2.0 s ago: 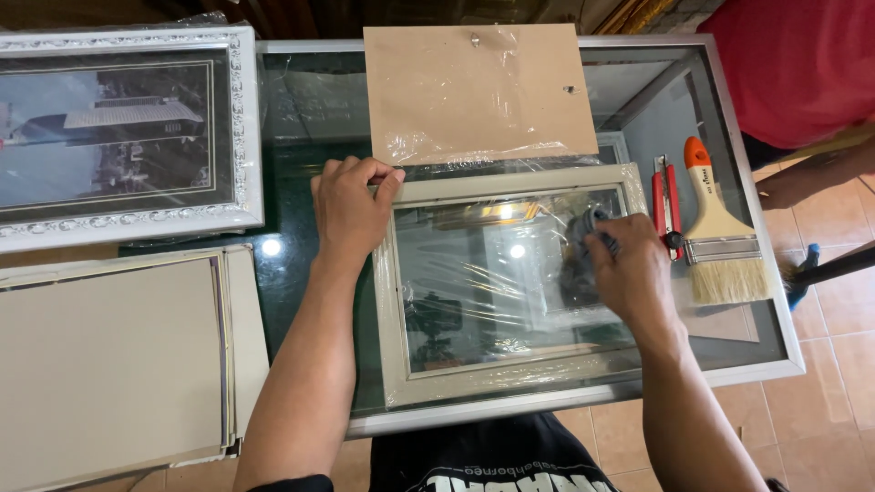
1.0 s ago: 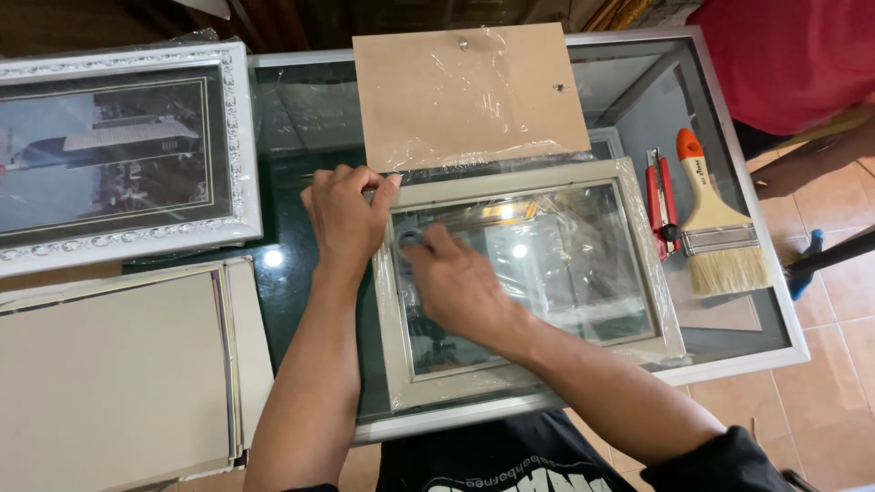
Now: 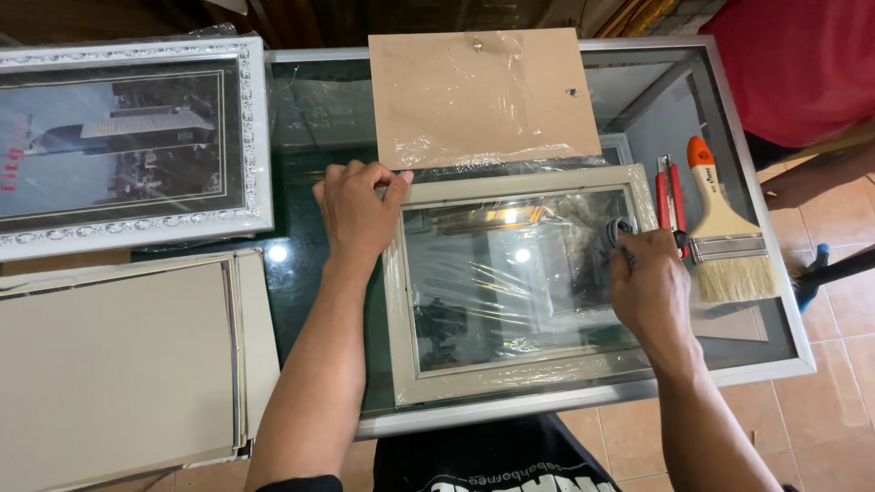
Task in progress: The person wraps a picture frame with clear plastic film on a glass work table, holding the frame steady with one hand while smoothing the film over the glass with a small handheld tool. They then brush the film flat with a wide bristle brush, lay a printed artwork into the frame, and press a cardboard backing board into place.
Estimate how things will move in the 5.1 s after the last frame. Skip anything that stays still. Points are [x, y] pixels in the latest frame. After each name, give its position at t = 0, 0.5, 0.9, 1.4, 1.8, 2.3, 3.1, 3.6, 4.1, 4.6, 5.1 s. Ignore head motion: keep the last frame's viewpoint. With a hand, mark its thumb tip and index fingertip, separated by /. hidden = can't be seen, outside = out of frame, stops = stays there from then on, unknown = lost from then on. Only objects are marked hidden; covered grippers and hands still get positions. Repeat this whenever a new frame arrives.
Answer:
grey wiping cloth: [611, 246] [582, 277] [584, 264] [624, 262] [449, 326] [487, 236] [446, 281] [580, 234] [600, 243] [412, 254] [618, 275]
right hand: [616, 259]/[621, 246] [590, 296]/[587, 281] [586, 279]/[591, 264] [627, 279]/[628, 266] [461, 342]/[447, 330] [485, 257]/[482, 246] [450, 300]/[445, 287] [582, 244]/[583, 231] [607, 254]/[609, 244] [422, 266]/[408, 260] [611, 297]/[615, 283]

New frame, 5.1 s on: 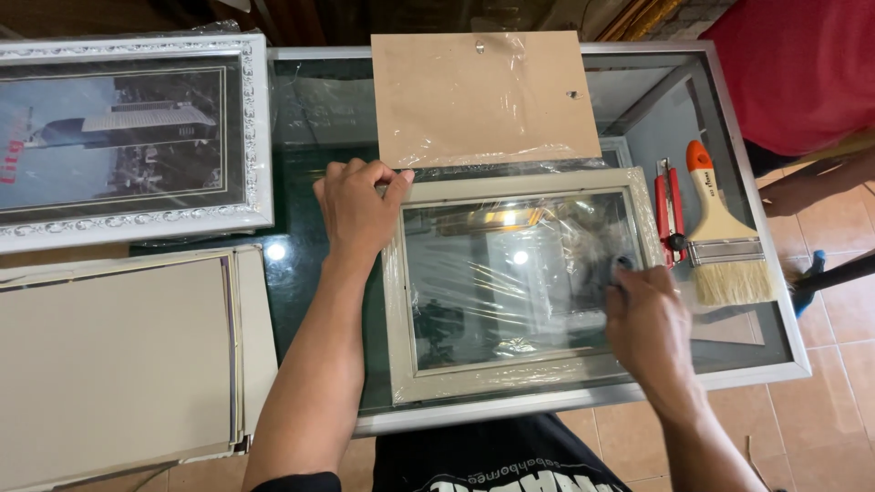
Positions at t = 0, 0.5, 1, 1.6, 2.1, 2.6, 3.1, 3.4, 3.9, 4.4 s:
grey wiping cloth: [617, 275] [562, 234] [450, 220] [560, 303] [606, 246] [455, 306] [476, 216] [411, 227] [607, 218] [482, 312]
right hand: [610, 297]/[613, 283] [565, 250]/[562, 236] [459, 239]/[449, 225] [566, 323]/[566, 313] [608, 261]/[612, 253] [468, 327]/[457, 318] [472, 240]/[471, 224] [423, 250]/[417, 238] [606, 239]/[609, 227] [507, 326]/[494, 322]

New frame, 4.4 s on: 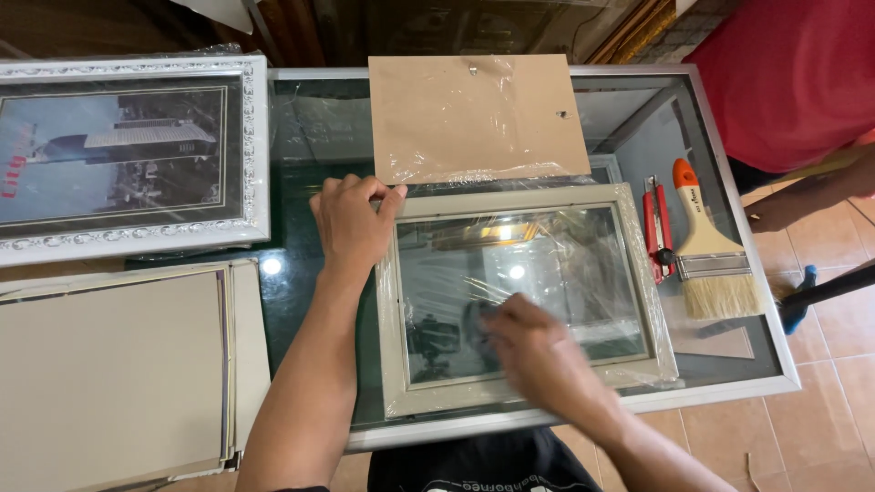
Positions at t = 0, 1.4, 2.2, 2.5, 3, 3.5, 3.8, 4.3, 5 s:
grey wiping cloth: [477, 323] [427, 263] [429, 253] [510, 285] [458, 325] [530, 279] [502, 327] [420, 245] [608, 302]
right hand: [502, 337]/[489, 333] [439, 279]/[431, 270] [441, 268]/[438, 260] [513, 301]/[512, 291] [471, 345]/[461, 331] [532, 289]/[536, 281] [516, 341]/[510, 334] [427, 263]/[425, 254] [612, 325]/[614, 305]

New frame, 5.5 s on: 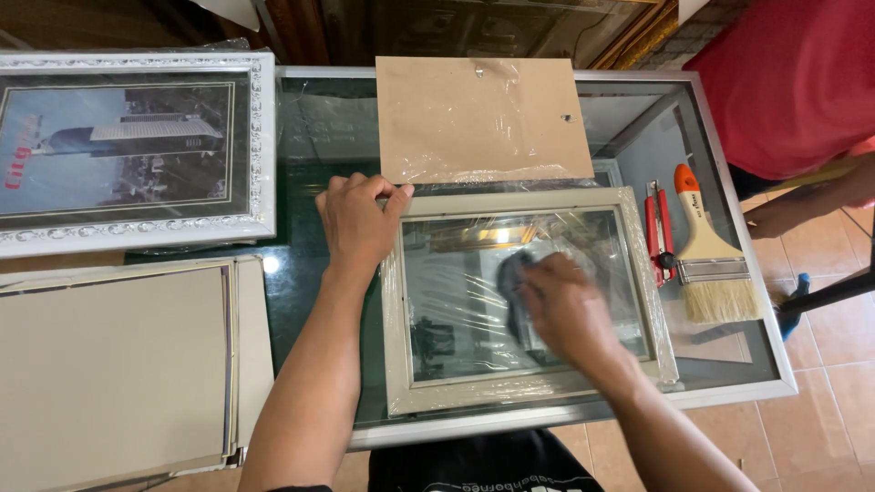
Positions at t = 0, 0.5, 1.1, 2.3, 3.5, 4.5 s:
grey wiping cloth: [514, 282] [462, 284] [482, 244] [470, 322] [445, 288] [457, 268]
right hand: [525, 289]/[523, 278] [454, 303]/[454, 293] [487, 267]/[483, 251] [497, 329]/[482, 314] [451, 311]/[443, 290] [469, 283]/[462, 270]

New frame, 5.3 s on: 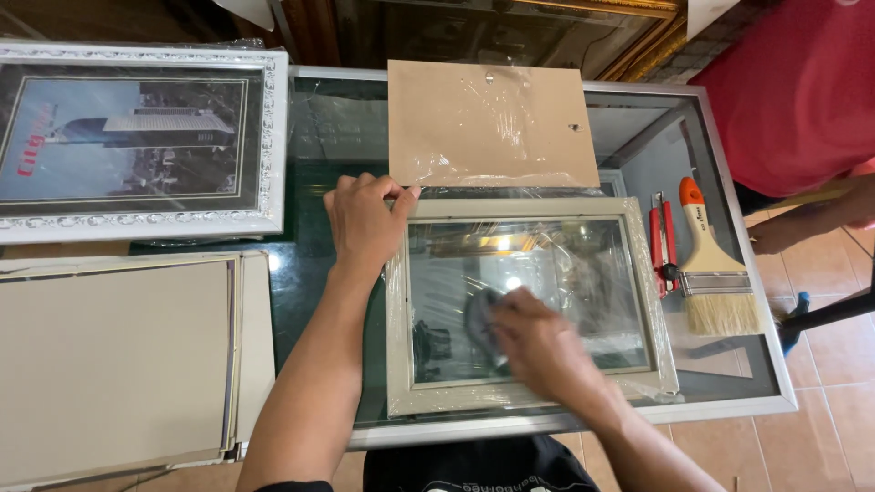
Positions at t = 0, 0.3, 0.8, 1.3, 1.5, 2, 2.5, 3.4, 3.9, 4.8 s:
grey wiping cloth: [483, 318] [594, 263] [418, 242] [601, 276] [530, 285] [616, 258] [463, 302] [541, 239] [612, 292] [594, 262]
right hand: [499, 326]/[490, 320] [594, 275]/[601, 266] [433, 258]/[414, 241] [609, 295]/[609, 282] [537, 304]/[534, 287] [612, 274]/[616, 263] [470, 323]/[461, 308] [553, 261]/[546, 246] [613, 315]/[609, 302] [595, 279]/[597, 267]

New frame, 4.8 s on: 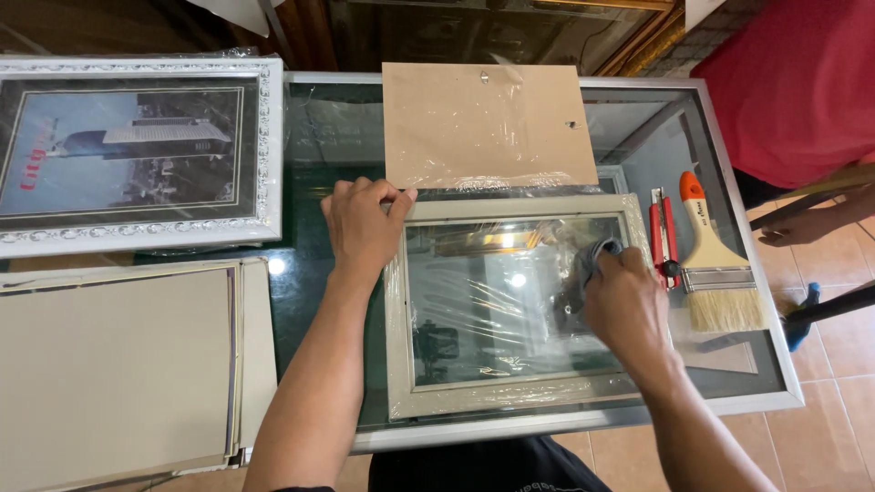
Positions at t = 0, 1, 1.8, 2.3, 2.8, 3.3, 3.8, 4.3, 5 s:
grey wiping cloth: [595, 262] [467, 293] [459, 291] [586, 266] [588, 274] [463, 300] [413, 248] [599, 287] [613, 302]
right hand: [596, 280]/[598, 267] [474, 316]/[465, 290] [462, 318]/[455, 287] [589, 286]/[594, 277] [596, 293]/[597, 280] [472, 320]/[460, 305] [428, 267]/[414, 254] [616, 310]/[612, 291] [617, 332]/[621, 310]

